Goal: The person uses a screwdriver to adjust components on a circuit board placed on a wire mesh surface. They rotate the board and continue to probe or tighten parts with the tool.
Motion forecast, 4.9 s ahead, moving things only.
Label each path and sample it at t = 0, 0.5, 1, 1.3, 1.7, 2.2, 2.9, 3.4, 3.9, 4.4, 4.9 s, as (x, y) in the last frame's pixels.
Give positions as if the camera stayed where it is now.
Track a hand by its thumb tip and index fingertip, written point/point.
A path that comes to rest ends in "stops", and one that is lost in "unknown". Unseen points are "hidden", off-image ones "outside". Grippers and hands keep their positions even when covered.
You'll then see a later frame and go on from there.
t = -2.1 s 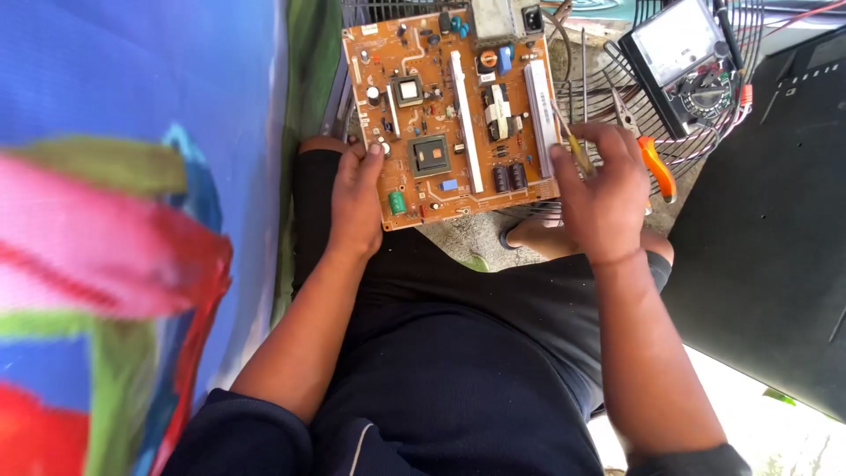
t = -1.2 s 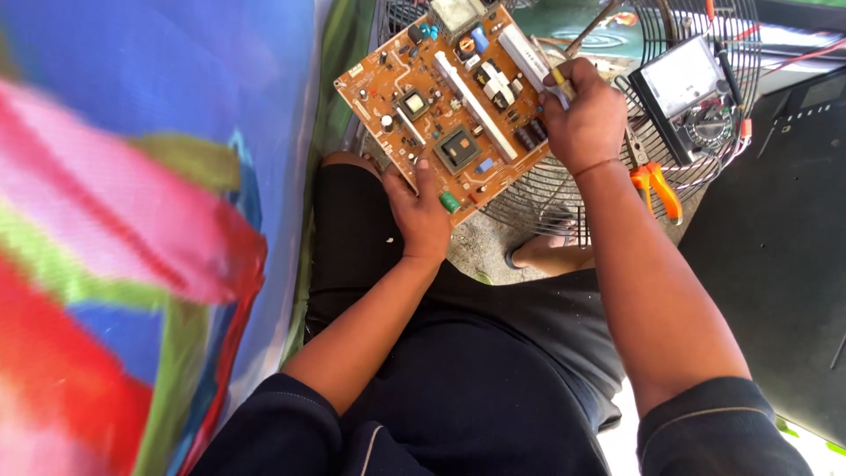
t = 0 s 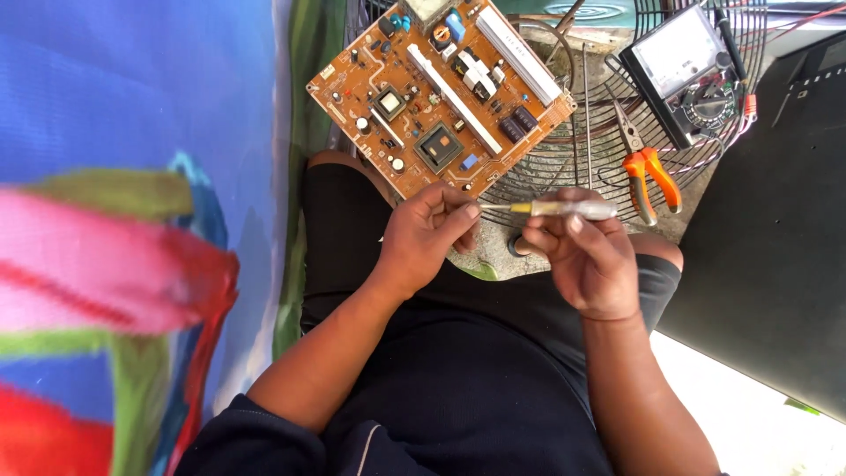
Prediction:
clear and yellow tester screwdriver: (553, 209) (577, 156) (559, 149) (561, 150) (552, 154) (559, 153) (558, 160) (556, 154) stops
left hand: (476, 210)/(477, 208) (481, 107)/(472, 71) (497, 107)/(481, 42) stops
right hand: (572, 224)/(562, 196) (534, 158)/(539, 153) (511, 156)/(527, 149) (513, 156)/(529, 149) (504, 163)/(514, 160) (512, 157)/(526, 153) (511, 163)/(528, 158) (506, 163)/(519, 156) (506, 157)/(510, 165) (514, 151)/(523, 155) (509, 155)/(517, 159)

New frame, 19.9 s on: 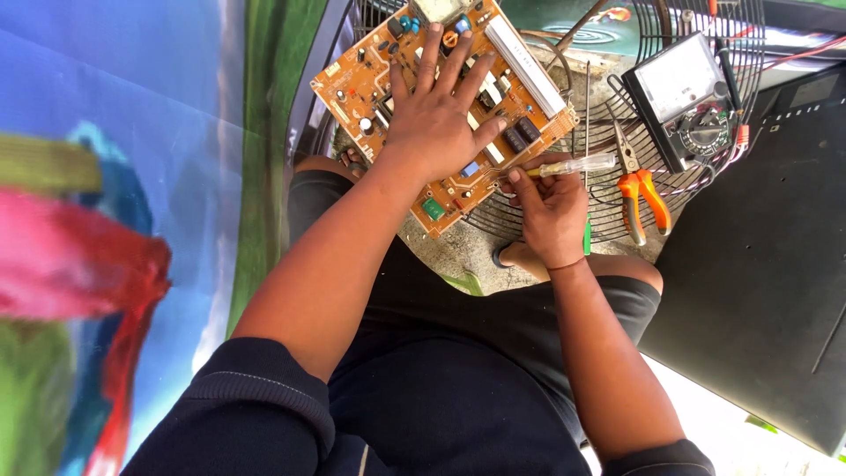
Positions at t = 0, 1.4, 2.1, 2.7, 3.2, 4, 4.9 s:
left hand: (504, 116)/(488, 52) (503, 116)/(489, 50) (504, 115)/(489, 49) (503, 115)/(489, 50) (503, 115)/(488, 49) (504, 115)/(488, 50) (395, 206)/(387, 190)
right hand: (514, 170)/(515, 171) (502, 175)/(515, 171) (509, 171)/(517, 170) (516, 166)/(525, 167) (514, 166)/(521, 168) (512, 169)/(523, 169) (517, 172)/(533, 166)

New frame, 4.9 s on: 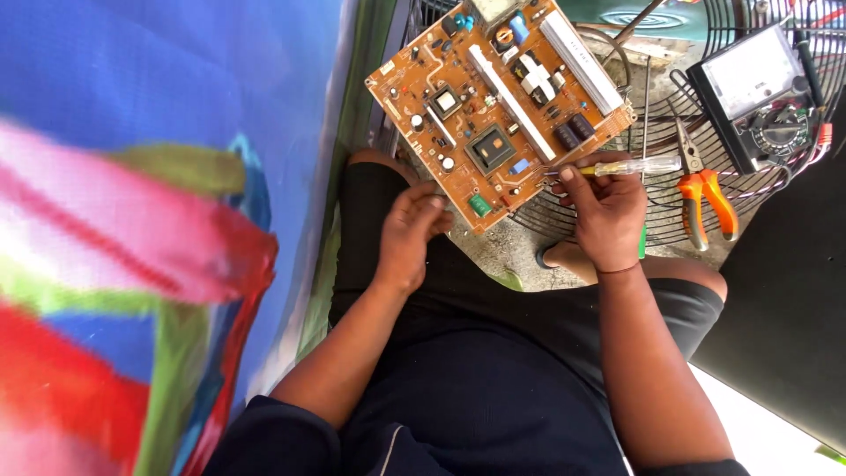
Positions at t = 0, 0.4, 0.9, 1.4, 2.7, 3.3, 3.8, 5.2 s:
clear and yellow tester screwdriver: (616, 167) (653, 157) (542, 129) (554, 137) (663, 142) (603, 257) (602, 304) hidden
left hand: (439, 202)/(432, 186) (412, 149)/(413, 144) (406, 124)/(408, 122) (419, 143)/(422, 136) (397, 193)/(368, 170) (535, 269)/(540, 267) (532, 255)/(537, 248) (567, 199)/(572, 116)
right hand: (565, 171)/(582, 165) (601, 170)/(606, 159) (533, 157)/(545, 140) (558, 151)/(559, 124) (655, 167)/(632, 145) (568, 262)/(576, 250) (696, 347)/(546, 261) (579, 236)/(576, 195)

